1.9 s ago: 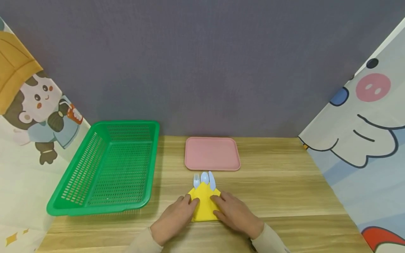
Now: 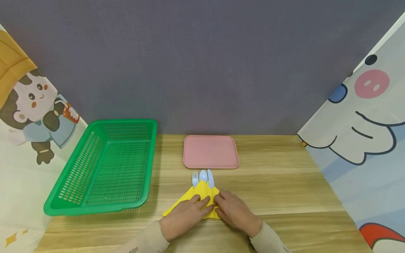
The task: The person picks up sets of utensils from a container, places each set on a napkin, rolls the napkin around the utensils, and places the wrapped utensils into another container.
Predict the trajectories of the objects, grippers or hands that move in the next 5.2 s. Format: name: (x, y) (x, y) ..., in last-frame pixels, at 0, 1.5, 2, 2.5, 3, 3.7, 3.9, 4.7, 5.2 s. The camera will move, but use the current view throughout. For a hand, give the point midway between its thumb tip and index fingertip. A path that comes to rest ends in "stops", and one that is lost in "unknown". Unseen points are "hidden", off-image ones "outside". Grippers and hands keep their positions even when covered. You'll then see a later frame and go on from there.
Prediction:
left hand: (208, 212) (207, 213) (207, 213) (207, 213) (206, 214) (203, 212) (201, 214) (197, 215) (196, 216)
right hand: (218, 210) (236, 217) (231, 212) (218, 207) (211, 205) (210, 208) (208, 209) (205, 209) (204, 211)

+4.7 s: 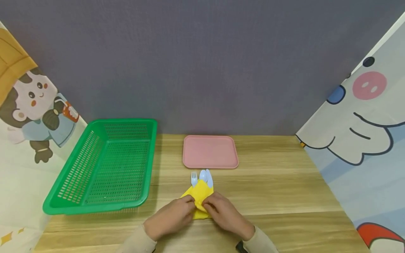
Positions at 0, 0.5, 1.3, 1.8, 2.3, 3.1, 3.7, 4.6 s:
left hand: (196, 215) (195, 215) (191, 217) (192, 214) (190, 211) (185, 212) (182, 215) (193, 222)
right hand: (204, 209) (204, 211) (204, 211) (201, 208) (199, 208) (196, 213) stops

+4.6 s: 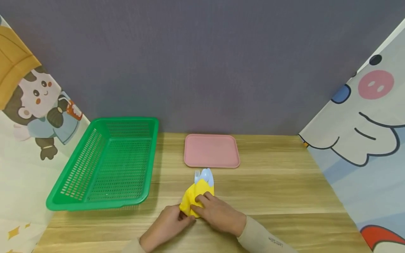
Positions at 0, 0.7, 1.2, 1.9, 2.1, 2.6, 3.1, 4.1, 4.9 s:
yellow napkin: (197, 197) (201, 195) (203, 196) (204, 197) (204, 197) (206, 197) stops
left hand: (193, 221) (194, 215) (199, 215) (200, 217) (201, 216) (207, 213) (209, 213) (208, 211) (204, 201)
right hand: (197, 213) (199, 215) (205, 217) (207, 210) (212, 212) (217, 210) stops

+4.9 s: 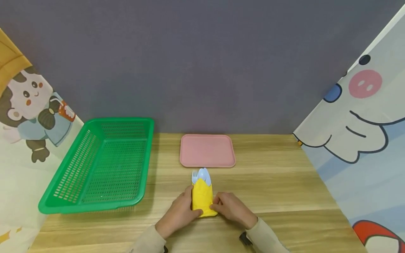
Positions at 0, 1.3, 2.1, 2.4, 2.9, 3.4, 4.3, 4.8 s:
yellow napkin: (202, 199) (205, 201) (193, 188) (192, 189) (190, 188) (189, 190) (185, 182) (183, 182)
light blue plastic utensil set: (202, 176) (204, 177) (192, 157) (192, 157) (189, 154) (186, 155) (182, 153) (181, 150)
left hand: (200, 200) (212, 214) (201, 201) (200, 200) (198, 198) (197, 200) (196, 192) (194, 192)
right hand: (214, 209) (214, 213) (206, 204) (206, 204) (206, 202) (208, 204) (198, 195) (196, 197)

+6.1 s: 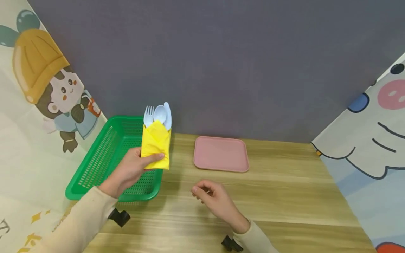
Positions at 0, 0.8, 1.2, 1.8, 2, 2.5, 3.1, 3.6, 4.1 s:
yellow napkin: (156, 146) (145, 151) (151, 157) stops
light blue plastic utensil set: (158, 115) (152, 135) (156, 140) stops
left hand: (163, 156) (148, 157) (152, 162) (154, 163) (150, 165) (145, 167) (146, 169) (147, 171) (154, 167)
right hand: (193, 192) (200, 196) (199, 197) (196, 199) (196, 199) (198, 200) (202, 199) (207, 199) (210, 200)

